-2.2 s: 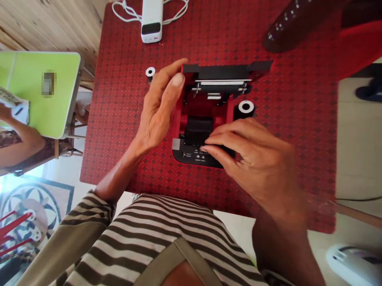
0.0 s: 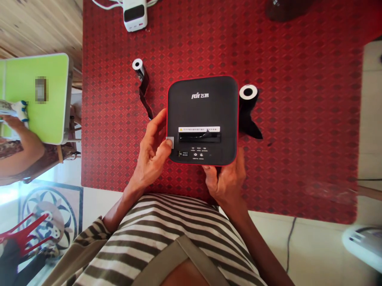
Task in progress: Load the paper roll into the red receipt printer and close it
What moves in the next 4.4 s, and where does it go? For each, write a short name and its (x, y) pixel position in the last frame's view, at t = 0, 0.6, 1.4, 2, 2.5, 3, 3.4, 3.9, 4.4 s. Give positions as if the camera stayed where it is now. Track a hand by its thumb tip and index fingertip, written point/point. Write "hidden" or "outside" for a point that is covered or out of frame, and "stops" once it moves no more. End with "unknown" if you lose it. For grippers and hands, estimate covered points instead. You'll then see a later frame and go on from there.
red and black receipt printer: (202, 120) (201, 119) (199, 112) stops
thin black paper roll: hidden (195, 123) (196, 120) (197, 118) (274, 147) (234, 146) (237, 147) (237, 147) hidden
thick black paper roll: (247, 98) (247, 98) (247, 98) (247, 98) (247, 98) (247, 98) (247, 98) (244, 94) (226, 103)
right hand: (201, 165)/(215, 140) (205, 166)/(216, 139) (195, 116)/(191, 119) (196, 119)/(193, 121) (254, 151)/(265, 141) (227, 152)/(224, 137) (298, 121)/(287, 116) (232, 97)/(228, 92) unknown

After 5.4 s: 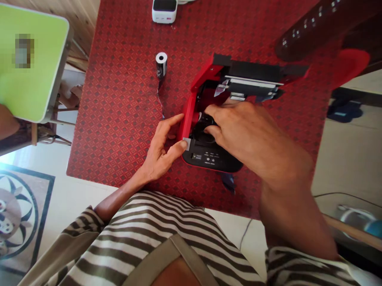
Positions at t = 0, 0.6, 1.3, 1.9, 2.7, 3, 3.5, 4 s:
red and black receipt printer: (218, 117) (217, 117) (225, 117) (229, 119) (228, 127) (223, 127) (222, 128) (220, 128)
thick black paper roll: (207, 123) (205, 125) (213, 124) (215, 126) hidden hidden hidden hidden
left hand: (188, 142)/(186, 117) (186, 142)/(186, 118) (196, 121)/(199, 96) (221, 79)/(231, 59) (207, 125)/(199, 115) (200, 139)/(197, 105) (194, 131)/(193, 101) (187, 145)/(188, 112)
right hand: (211, 124)/(204, 126) (215, 128)/(195, 125) (212, 135)/(209, 148) (217, 146)/(198, 146) (218, 158)/(201, 151) (216, 156)/(201, 148) (216, 158)/(230, 129) (202, 166)/(210, 142)

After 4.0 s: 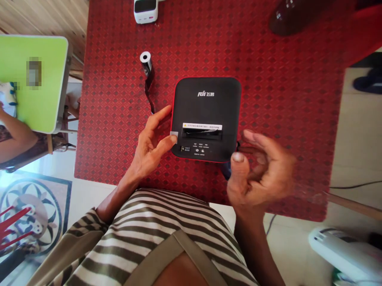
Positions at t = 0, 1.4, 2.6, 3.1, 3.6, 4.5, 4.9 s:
red and black receipt printer: (206, 119) (206, 107) stops
thin black paper roll: hidden hidden (238, 148) (238, 148) (238, 148) (309, 155) (203, 116)
thick black paper roll: hidden (190, 121) (304, 86) (250, 101) stops
right hand: (194, 159)/(200, 134) (205, 121)/(194, 123) (279, 93)/(280, 82) (234, 114)/(238, 96) (246, 149)/(249, 140) (270, 155)/(272, 133) (207, 122)/(198, 121)

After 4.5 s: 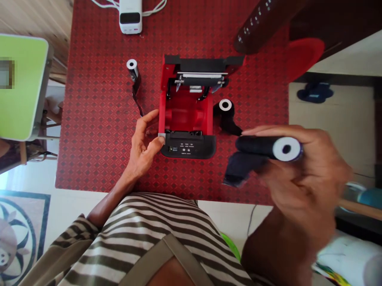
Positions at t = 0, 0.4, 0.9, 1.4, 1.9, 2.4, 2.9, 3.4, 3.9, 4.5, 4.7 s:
red and black receipt printer: (189, 110) (189, 110) (189, 110) (189, 110) (190, 112) (187, 111) (188, 115) (191, 122) stops
thin black paper roll: (270, 148) (188, 119) (185, 121) (182, 120) (183, 118) (183, 120) (183, 120) hidden hidden hidden hidden
left hand: (164, 138)/(160, 112) (166, 138)/(161, 114) (166, 138)/(162, 114) (165, 138)/(162, 114) (164, 137)/(160, 113) (156, 110)/(151, 93) (198, 62)/(189, 80) (173, 132)/(174, 99) (175, 126)/(173, 98) (167, 130)/(158, 103) (166, 136)/(159, 114)
right hand: (243, 150)/(243, 131) (191, 124)/(183, 124) (188, 120)/(180, 121) (191, 118)/(173, 121) (189, 126)/(180, 134) (196, 144)/(179, 140) (193, 147)/(176, 140) (193, 143)/(181, 139) (191, 141)/(185, 139) (212, 157)/(230, 134) (204, 162)/(221, 140)

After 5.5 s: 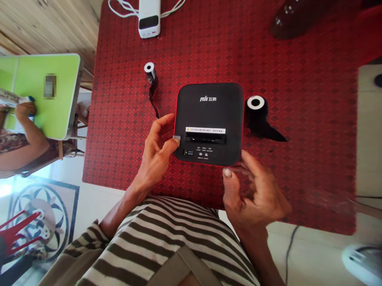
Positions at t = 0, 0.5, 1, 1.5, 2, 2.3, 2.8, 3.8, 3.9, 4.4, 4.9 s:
red and black receipt printer: (209, 123) (208, 112) (211, 113) (210, 112) stops
thin black paper roll: hidden (200, 123) (201, 121) (205, 120) (259, 142) (237, 141) (241, 142) (241, 142) hidden hidden hidden
thick black paper roll: (255, 108) (255, 108) (255, 108) (255, 108) (255, 108) (255, 108) (255, 108) (277, 121) (216, 120) (202, 120) (201, 122)
left hand: (181, 136)/(175, 117) (179, 137)/(175, 117) (178, 140)/(176, 119) (178, 140)/(176, 119) (176, 140)/(175, 118) (175, 141)/(177, 118) (175, 141)/(176, 118) (176, 141)/(175, 118) stops
right hand: (225, 166)/(244, 146) (243, 158)/(250, 138) (199, 121)/(193, 121) (203, 122)/(198, 123) (249, 144)/(251, 134) (225, 144)/(223, 133) (302, 118)/(293, 110) (252, 129)/(255, 117) (224, 133)/(211, 125) (211, 123)/(204, 126) (204, 115)/(200, 127)

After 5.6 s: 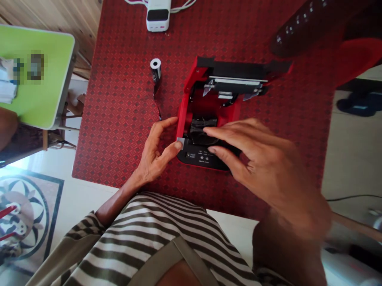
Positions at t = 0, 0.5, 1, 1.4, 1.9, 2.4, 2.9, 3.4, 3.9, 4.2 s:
red and black receipt printer: (212, 117) (212, 119) (212, 127) (212, 128) (211, 127) (212, 127) (212, 127) (212, 116) stops
left hand: (181, 143)/(179, 121) (202, 33)/(187, 81) (188, 128)/(182, 101) (190, 127)/(186, 104) (189, 128)/(186, 104) (183, 144)/(180, 119) (184, 139)/(179, 117) (182, 142)/(178, 118) stops
right hand: (211, 144)/(193, 135) (210, 147)/(198, 146) (215, 150)/(200, 144) (219, 150)/(225, 128) (209, 192)/(211, 170) (239, 283)/(217, 257) (214, 168)/(216, 173) (242, 154)/(234, 158) (201, 120)/(193, 125) (196, 111)/(188, 118)

